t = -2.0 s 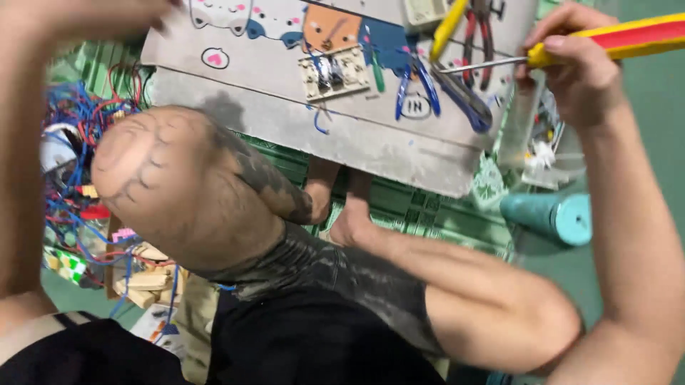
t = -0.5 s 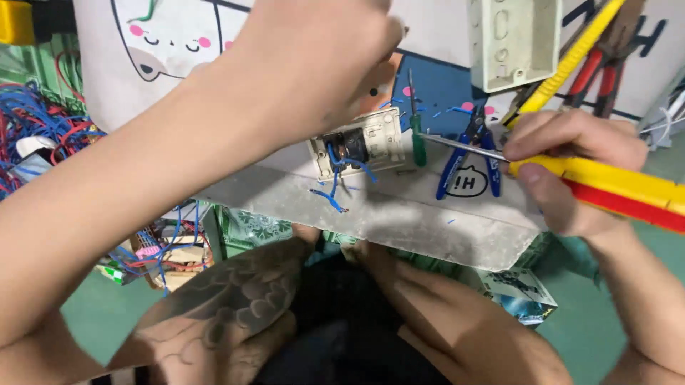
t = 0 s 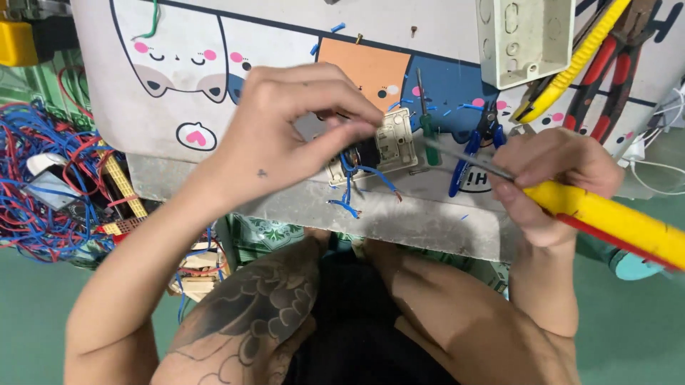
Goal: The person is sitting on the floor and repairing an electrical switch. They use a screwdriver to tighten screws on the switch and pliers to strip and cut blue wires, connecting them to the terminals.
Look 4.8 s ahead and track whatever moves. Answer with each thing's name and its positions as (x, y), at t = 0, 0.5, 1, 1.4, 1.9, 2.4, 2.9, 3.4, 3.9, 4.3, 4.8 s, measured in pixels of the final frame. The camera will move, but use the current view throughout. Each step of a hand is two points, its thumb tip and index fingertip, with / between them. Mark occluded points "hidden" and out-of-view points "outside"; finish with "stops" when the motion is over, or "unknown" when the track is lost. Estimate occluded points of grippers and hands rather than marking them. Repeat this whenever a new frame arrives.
yellow and red screwdriver: (578, 210) (523, 196) (535, 204) (527, 208) (564, 269) (572, 176) (509, 180) (522, 178) (519, 165) (515, 159) (520, 164)
left hand: (373, 120)/(376, 125) (394, 139)/(405, 143) (403, 151)/(410, 155) (402, 151)/(409, 150) (393, 187)/(402, 184) (377, 152)/(383, 152) (368, 133)/(372, 135) (376, 122)/(380, 128) (378, 117)/(373, 120) (382, 121)/(376, 125) (381, 128)/(375, 121)
right hand: (490, 176)/(523, 178) (458, 183)/(476, 179) (474, 186)/(519, 179) (469, 192)/(485, 191) (474, 217)/(481, 213) (461, 147)/(476, 147) (435, 156)/(447, 155) (464, 151)/(459, 148) (454, 141)/(461, 148) (464, 140)/(464, 144) (476, 141)/(469, 146)

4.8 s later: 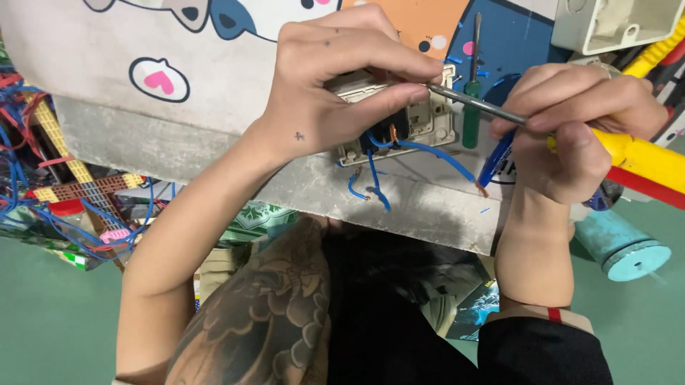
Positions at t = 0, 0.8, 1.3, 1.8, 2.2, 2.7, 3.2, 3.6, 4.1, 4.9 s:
yellow and red screwdriver: (610, 155) (646, 143) (659, 164) (659, 162) (661, 171) (667, 169) (667, 176) (659, 170) (655, 163) (666, 143)
left hand: (433, 89)/(433, 77) (435, 91)/(440, 69) (448, 89)/(453, 65) (432, 72)/(454, 80) (433, 62)/(444, 76) (446, 105)/(446, 76) (490, 69)/(496, 70) (479, 65)/(485, 76) (478, 76)/(488, 74) (484, 78)/(491, 64)
right hand: (555, 120)/(534, 127) (592, 109)/(563, 117) (630, 108)/(594, 117) (631, 106)/(595, 117) (643, 111)/(604, 118) (652, 112)/(610, 116) (637, 116)/(593, 123) (625, 113)/(580, 120) (614, 91)/(571, 110) (626, 77)/(587, 100)

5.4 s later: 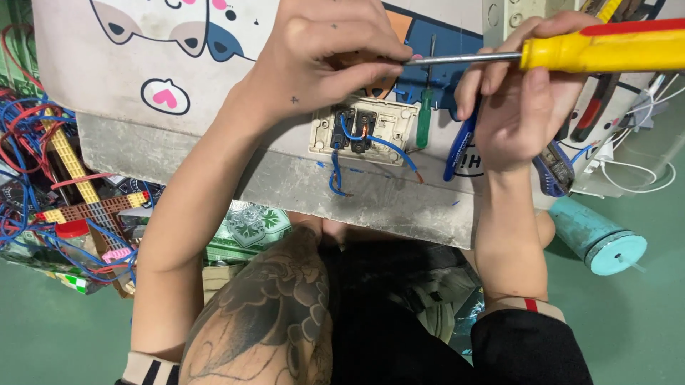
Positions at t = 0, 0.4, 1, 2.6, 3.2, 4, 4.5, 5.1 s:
yellow and red screwdriver: (567, 52) (539, 88) (482, 114) (552, 105) (528, 112) (476, 84) (533, 37) (503, 75)
white switch with blue wires: (364, 130) (364, 130) (359, 127) hidden (412, 73) (393, 87) (396, 90) (401, 84)
left hand: (410, 61)/(407, 59) (396, 83)/(406, 80) (327, 129)/(354, 69) unknown
right hand: (524, 75)/(532, 45) (538, 113)/(529, 71) (540, 139)/(493, 113) (486, 110)/(519, 92) (444, 107)/(482, 87) (397, 97)/(419, 97) (417, 93)/(415, 85) (411, 91)/(422, 88)

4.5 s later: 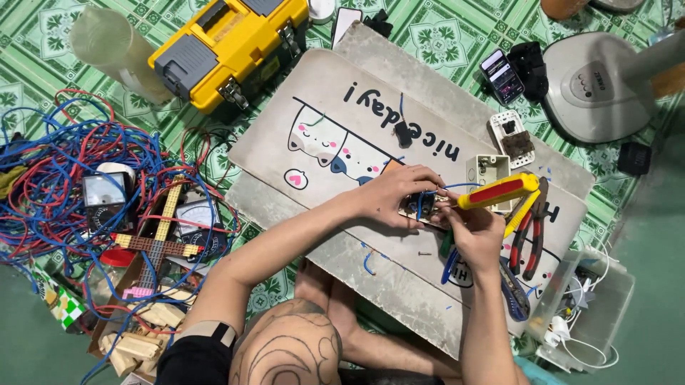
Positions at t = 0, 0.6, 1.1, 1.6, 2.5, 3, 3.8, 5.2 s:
yellow and red screwdriver: (492, 194) (481, 211) (466, 216) (473, 221) (474, 225) (483, 224) (479, 226) (473, 217)

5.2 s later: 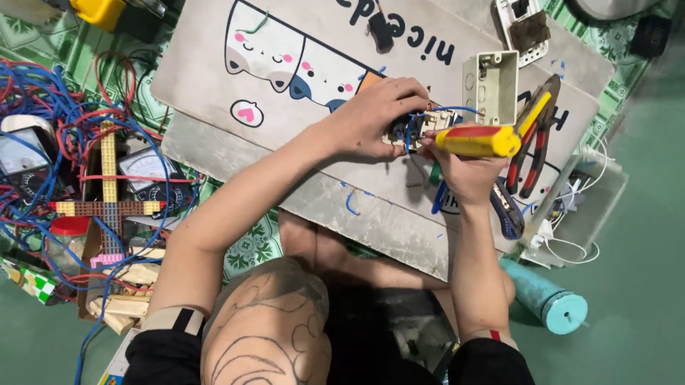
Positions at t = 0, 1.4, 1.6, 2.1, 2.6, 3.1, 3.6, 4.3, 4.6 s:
yellow and red screwdriver: (471, 139) (484, 141) (472, 134) (489, 138) (478, 140) (482, 148) (481, 133) (479, 132) (478, 141)
left hand: (403, 153)/(428, 114) (405, 151)/(430, 109) (409, 152)/(430, 109) (415, 151)/(430, 111) (400, 140)/(428, 112) (404, 139)/(430, 109) (398, 142)/(432, 108) stops
right hand: (418, 142)/(432, 140) (430, 139)/(451, 135) (433, 137)/(438, 131) (436, 138)/(453, 128) (431, 140)/(448, 132) (429, 143)/(440, 138) (436, 139)/(440, 130) (435, 136)/(443, 130) (431, 137)/(449, 137)

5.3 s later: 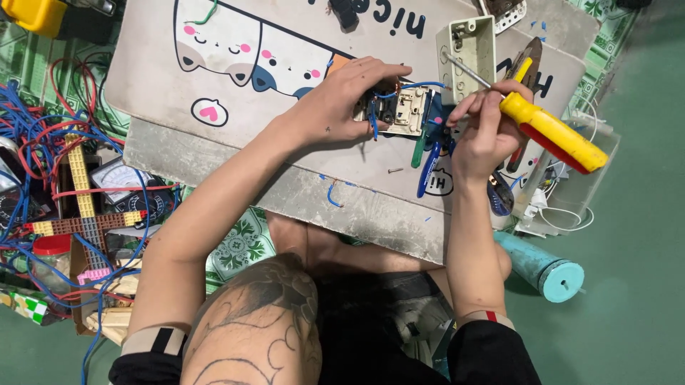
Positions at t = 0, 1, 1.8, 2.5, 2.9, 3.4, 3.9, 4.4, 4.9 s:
yellow and red screwdriver: (535, 122) (481, 92) (460, 115) (436, 129) (436, 107) (433, 105) (424, 124) (441, 102) (449, 87)
left hand: (395, 126)/(408, 76) (393, 130)/(409, 76) (388, 125)/(409, 78) (377, 124)/(407, 79) (384, 125)/(409, 82) (398, 140)/(416, 93) (391, 131)/(409, 86) stops
right hand: (489, 94)/(491, 91) (421, 110)/(435, 98) (407, 123)/(416, 105) (400, 127)/(402, 109) (396, 123)/(396, 120) (393, 125)/(405, 122) (392, 123)/(408, 129) (401, 125)/(402, 122) (400, 119)/(408, 104)

